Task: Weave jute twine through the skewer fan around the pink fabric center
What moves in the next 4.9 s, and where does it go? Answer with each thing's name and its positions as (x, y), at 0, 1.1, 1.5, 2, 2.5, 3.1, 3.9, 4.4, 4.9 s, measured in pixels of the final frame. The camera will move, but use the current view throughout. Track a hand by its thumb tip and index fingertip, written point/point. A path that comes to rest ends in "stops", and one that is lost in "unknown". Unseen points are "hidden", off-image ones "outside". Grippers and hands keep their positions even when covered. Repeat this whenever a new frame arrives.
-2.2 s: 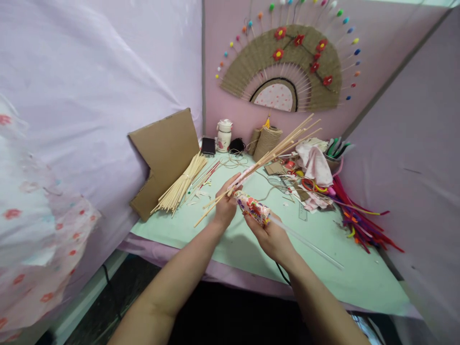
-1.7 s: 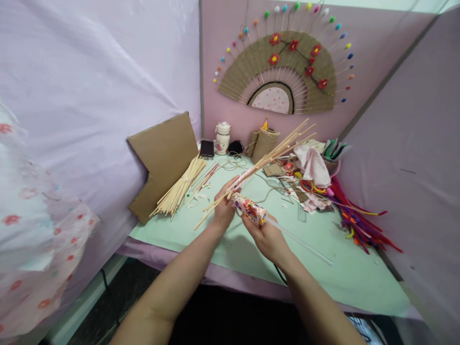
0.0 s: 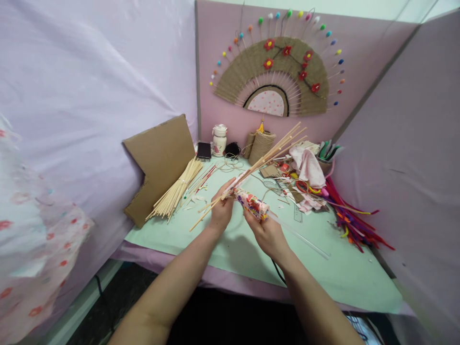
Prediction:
floral patterned hot glue gun: (254, 206) (259, 200) (262, 198) (265, 195) (267, 192) (270, 192) (271, 191) (317, 235) (315, 243)
length of jute twine: (267, 188) (267, 188) (240, 214) (241, 215) (240, 214) (240, 213) (240, 214) (251, 204) (259, 201)
left hand: (236, 190)/(236, 182) (236, 190)/(235, 179) (236, 189)/(235, 180) (237, 189)/(235, 180) (236, 188)/(234, 180) (237, 189)/(235, 180) (237, 189)/(235, 181) (231, 185)/(227, 178) (232, 186)/(230, 181)
right hand: (246, 210)/(244, 212) (251, 206)/(252, 214) (253, 203)/(253, 211) unknown

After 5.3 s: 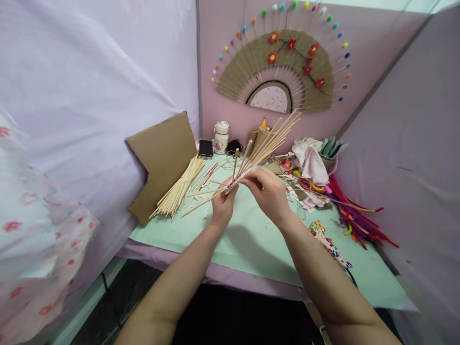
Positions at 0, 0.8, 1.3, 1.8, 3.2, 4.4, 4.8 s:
skewer fan with pink fabric center: (237, 179) (233, 173) (232, 174) (233, 174) (229, 172) (231, 173) (233, 175)
length of jute twine: (248, 177) (244, 168) (240, 166) (244, 167) (223, 177) (231, 165) (231, 168)
left hand: (238, 185)/(237, 177) (233, 181)/(229, 176) (219, 178)/(226, 175) (221, 180)/(227, 177) (233, 185)/(231, 177) stops
right hand: (242, 181)/(244, 183) (244, 165)/(245, 169) (240, 165)/(242, 169) (246, 166)/(246, 166) (225, 185)/(219, 183) (226, 185)/(228, 165) (226, 186)/(226, 171)

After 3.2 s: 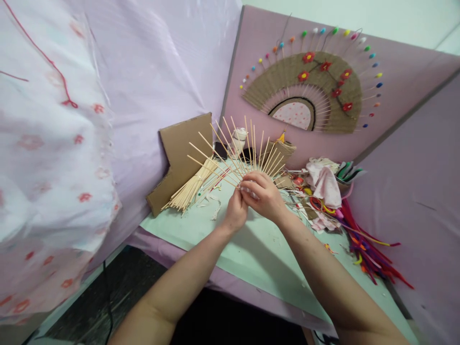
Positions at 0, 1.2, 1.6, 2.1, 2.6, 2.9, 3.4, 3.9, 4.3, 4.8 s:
skewer fan with pink fabric center: (250, 178) (252, 180) (253, 182) (252, 183) (249, 185) (250, 189) (254, 189) (257, 167) (270, 155) (279, 144)
length of jute twine: (244, 182) (254, 172) (253, 175) (265, 189) (275, 201) (270, 200) (296, 223) (286, 197) (287, 196) (280, 187)
left hand: (251, 192)/(250, 184) (249, 193)/(249, 190) (249, 193)/(249, 187) (253, 192)/(249, 185) (238, 183)/(239, 180) (233, 180)/(238, 181) (239, 181)/(242, 182) (240, 159)/(243, 158) (254, 143)/(255, 143) (263, 132)/(265, 130)
right hand: (245, 191)/(239, 187) (245, 191)/(252, 171) (245, 192)/(248, 177) (246, 198)/(241, 188) (270, 198)/(273, 192) (268, 201)/(268, 196) (265, 204)/(268, 195) (302, 205)/(304, 202) (301, 202)/(313, 200) (291, 191)/(292, 189)

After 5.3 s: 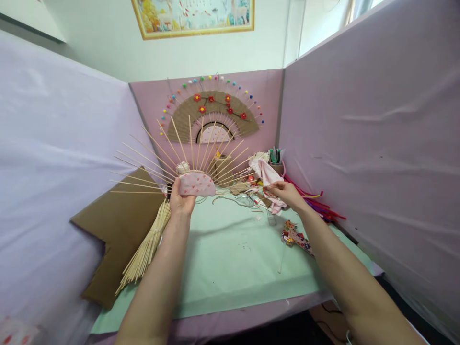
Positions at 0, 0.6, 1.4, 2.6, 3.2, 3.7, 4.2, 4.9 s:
skewer fan with pink fabric center: (196, 178) (205, 194) (214, 204) (214, 206) (212, 205) (211, 205) (214, 209) (216, 211)
floral patterned hot glue gun: (297, 238) (297, 238) (297, 238) (297, 238) (297, 235) (315, 232) (282, 226) (236, 219)
length of jute twine: (237, 200) (234, 257) (259, 247) (255, 249) (239, 257) (237, 258) (228, 255) (227, 255)
left hand: (179, 178)/(179, 177) (188, 197)/(189, 195) (199, 202)/(201, 202) (200, 203)/(203, 203) (196, 203)/(200, 202) (196, 203)/(200, 202) (203, 205)/(207, 206) (207, 208)/(210, 208)
right hand: (265, 186)/(269, 189) (239, 243)/(238, 237) (223, 229)/(223, 216) (208, 252)/(200, 234) (297, 243)/(302, 230) (314, 238)/(314, 235) unknown

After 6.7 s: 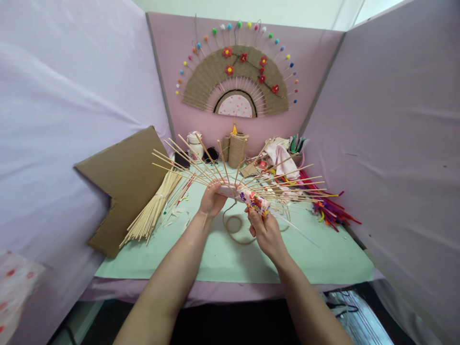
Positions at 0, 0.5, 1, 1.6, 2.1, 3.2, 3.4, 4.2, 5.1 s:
skewer fan with pink fabric center: (231, 188) (231, 187) (230, 187) (230, 186) (230, 185) (225, 180) (227, 181) (224, 177) (232, 181)
floral patterned hot glue gun: (254, 200) (258, 202) (260, 203) (262, 204) hidden (326, 240) stops
left hand: (221, 181)/(225, 182) (220, 181)/(223, 182) (218, 179)/(222, 181) (216, 178)/(221, 180) (215, 177)/(219, 179) (211, 175)/(214, 175) (212, 175)/(215, 176) (206, 174)/(210, 174) (221, 179)/(223, 176)

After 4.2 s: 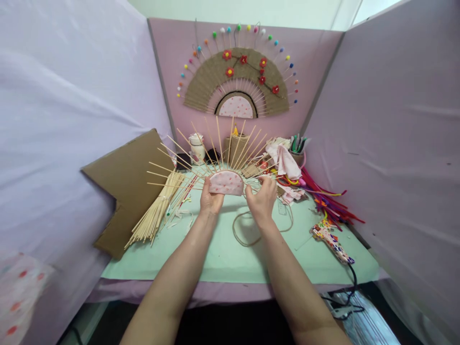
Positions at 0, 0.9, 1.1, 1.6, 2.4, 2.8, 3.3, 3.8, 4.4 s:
left hand: (208, 175)/(213, 174) (224, 179)/(225, 177) (220, 177)/(223, 176) (219, 177)/(222, 176) (221, 178)/(224, 176) (218, 177)/(221, 175) (213, 174)/(216, 174) (232, 184)/(231, 177) (221, 178)/(219, 173)
right hand: (249, 186)/(254, 179) (233, 189)/(233, 175) (253, 185)/(259, 172) (233, 189)/(233, 178) (249, 184)/(250, 178) (242, 188)/(247, 176) (249, 187)/(253, 177) (234, 192)/(234, 176) (249, 189)/(255, 178)

